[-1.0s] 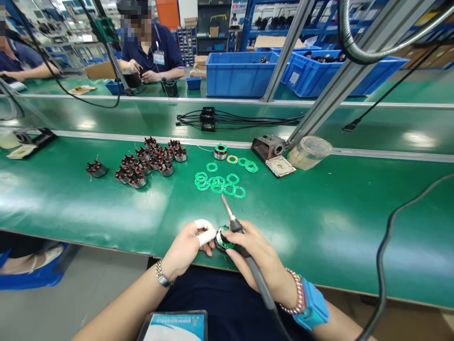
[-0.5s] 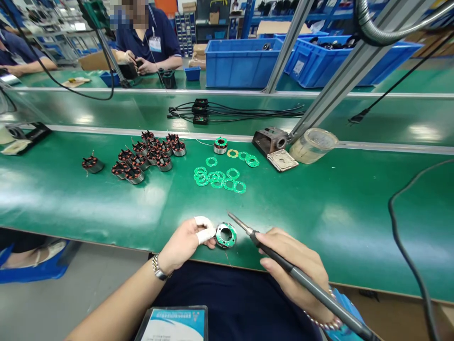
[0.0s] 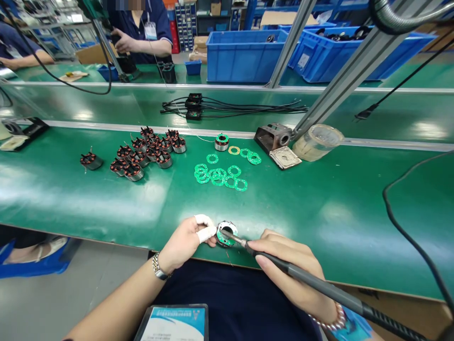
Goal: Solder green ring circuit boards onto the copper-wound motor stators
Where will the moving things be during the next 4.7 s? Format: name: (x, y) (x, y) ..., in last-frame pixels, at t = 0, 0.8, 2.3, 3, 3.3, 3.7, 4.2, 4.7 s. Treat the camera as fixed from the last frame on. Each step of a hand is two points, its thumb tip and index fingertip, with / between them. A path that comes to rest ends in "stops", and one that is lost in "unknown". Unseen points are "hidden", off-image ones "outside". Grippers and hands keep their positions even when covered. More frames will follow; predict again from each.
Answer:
left hand: (219, 228)/(216, 231) (218, 228)/(215, 230) (220, 230)/(215, 235) (218, 229)/(215, 234) (218, 229)/(215, 235) (220, 229)/(215, 233) (222, 237)/(220, 237) (228, 233)/(220, 235)
right hand: (260, 253)/(248, 247) (239, 238)/(228, 228) (230, 231)/(223, 228) (257, 250)/(244, 248) (260, 249)/(247, 244) (237, 240)/(224, 234) (227, 240)/(230, 224) (226, 227)/(219, 225)

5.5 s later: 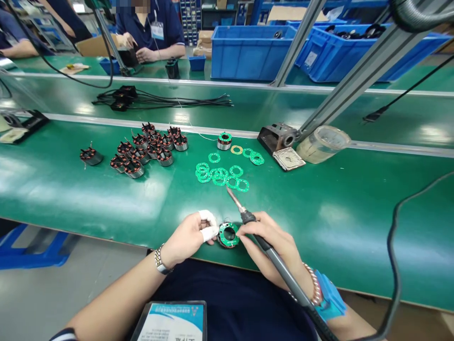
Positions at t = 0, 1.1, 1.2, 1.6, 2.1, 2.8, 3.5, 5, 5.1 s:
left hand: (222, 229)/(217, 231) (222, 228)/(217, 228) (222, 228)/(217, 228) (221, 227)/(218, 228) (215, 229)/(217, 219) (215, 232)/(213, 232) (216, 231)/(215, 234) (214, 236)/(222, 232) (214, 238)/(222, 231)
right hand: (245, 234)/(240, 234) (263, 255)/(248, 250) (263, 254)/(248, 251) (248, 246)/(246, 231) (229, 243)/(230, 224) (229, 243)/(229, 226) (230, 241)/(230, 225) (234, 246)/(235, 225) (234, 245)/(235, 224)

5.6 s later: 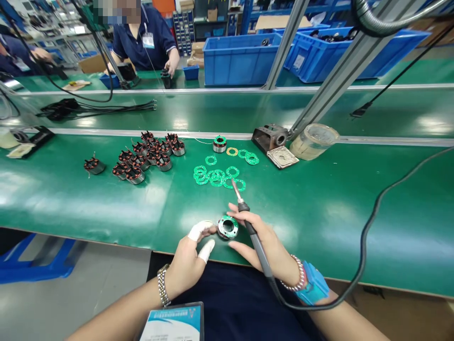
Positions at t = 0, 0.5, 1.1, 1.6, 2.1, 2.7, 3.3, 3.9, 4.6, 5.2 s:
stator with green board: (227, 227) (228, 229) (225, 228) (206, 141) (219, 142) (207, 116) (127, 118) stops
stator with green board: (219, 144) (219, 144) (219, 144) (219, 144) (227, 140) (217, 112) (139, 114) stops
copper-wound motor stator: (178, 148) (178, 148) (178, 148) (178, 148) (178, 148) (178, 148) (178, 148) (178, 148) (179, 147) (197, 220)
green ring circuit board: (252, 158) (252, 158) (252, 158) (252, 158) (252, 158) (252, 158) (252, 158) (252, 179) (253, 183) (255, 188)
left hand: (211, 237)/(214, 223) (213, 226)/(218, 225) (221, 237)/(223, 205) (208, 148)/(204, 125) (219, 152)/(222, 146) (216, 117)/(213, 113) (228, 147)/(230, 149) (249, 181)/(255, 167) (181, 150)/(183, 146) (200, 227)/(201, 218)
right hand: (233, 235)/(232, 214) (232, 236)/(230, 219) (229, 235)/(232, 211) (295, 175)/(301, 162) (295, 174)/(298, 165) (306, 171)/(309, 160) (303, 173)/(307, 161) (287, 183)/(289, 168) (251, 182)/(245, 172) (246, 217)/(239, 207)

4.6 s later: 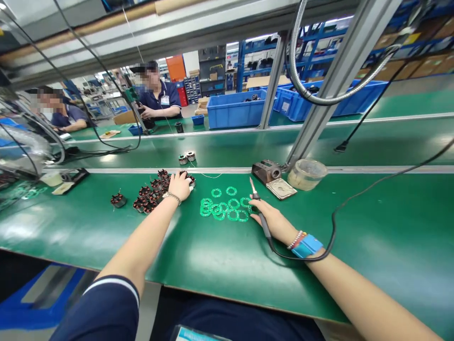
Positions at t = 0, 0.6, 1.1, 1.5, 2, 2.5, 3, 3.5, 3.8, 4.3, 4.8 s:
copper-wound motor stator: (189, 182) (205, 252) (205, 253) (209, 256) (214, 254) (214, 254) (218, 258) (220, 250) (230, 253) stops
green ring circuit board: hidden (246, 244) (249, 249) (252, 253) stops
left hand: (191, 185)/(192, 181) (208, 259)/(208, 251) (206, 263)/(204, 239) (210, 267)/(204, 241) (210, 271)/(200, 233) (203, 260)/(187, 224) (219, 268)/(219, 244) (217, 258)/(225, 239) (225, 261)/(234, 242) (228, 262)/(237, 243) (229, 262)/(237, 242)
right hand: (254, 214)/(247, 205) (252, 250)/(244, 239) (235, 261)/(228, 251) (228, 253)/(221, 245) (233, 250)/(229, 239) (235, 250)/(231, 239) (239, 253)/(232, 241) (276, 264)/(269, 255) (285, 271)/(277, 264) (279, 271)/(270, 266) (278, 271)/(269, 266)

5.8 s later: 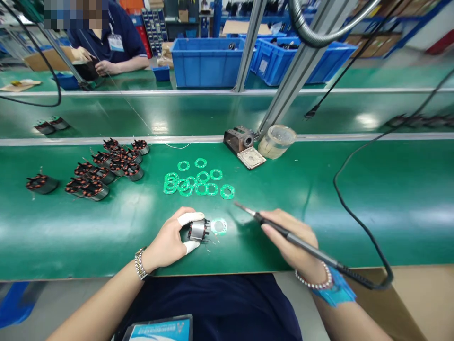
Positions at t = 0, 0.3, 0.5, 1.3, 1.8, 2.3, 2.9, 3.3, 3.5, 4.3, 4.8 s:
copper-wound motor stator: (199, 230) (199, 229) (199, 227) (197, 238) (196, 240) (197, 241) (198, 241) (199, 240) (200, 241) (199, 242) (200, 245)
green ring circuit board: (219, 226) (219, 226) (219, 226) (217, 232) (200, 240) (201, 242) (199, 240) (200, 239) (202, 238) (199, 239) (200, 243)
left hand: (195, 238)/(205, 217) (195, 238)/(205, 217) (195, 239)/(203, 216) (201, 253)/(199, 222) (203, 250)/(201, 224) (203, 251)/(203, 225) (203, 251)/(202, 225) (208, 254)/(203, 223) (208, 250)/(203, 225) (192, 248)/(194, 222) (194, 240)/(191, 242)
right hand: (266, 218)/(259, 212) (292, 150)/(291, 144) (283, 165)/(279, 159) (214, 246)/(219, 224) (195, 252)/(195, 227) (197, 253)/(193, 232) (196, 249)/(195, 230) (209, 248)/(207, 230) (222, 249)/(217, 240) (210, 258)/(211, 233) (206, 253)/(201, 233)

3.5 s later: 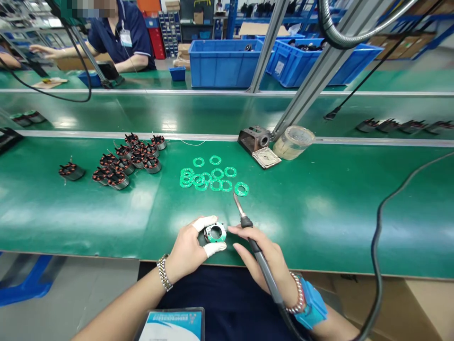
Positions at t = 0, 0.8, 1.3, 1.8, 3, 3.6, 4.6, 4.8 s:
left hand: (222, 243)/(217, 219) (207, 240)/(209, 216) (211, 231)/(207, 234) (212, 228)/(206, 231) (213, 225)/(205, 227) (212, 226)/(205, 227) (212, 237)/(206, 237) (210, 234)/(204, 236)
right hand: (238, 242)/(234, 232) (225, 251)/(228, 226) (222, 244)/(219, 224) (218, 229)/(207, 226) (247, 245)/(235, 242) (251, 244)/(239, 239) (221, 246)/(216, 233) (217, 244)/(207, 238)

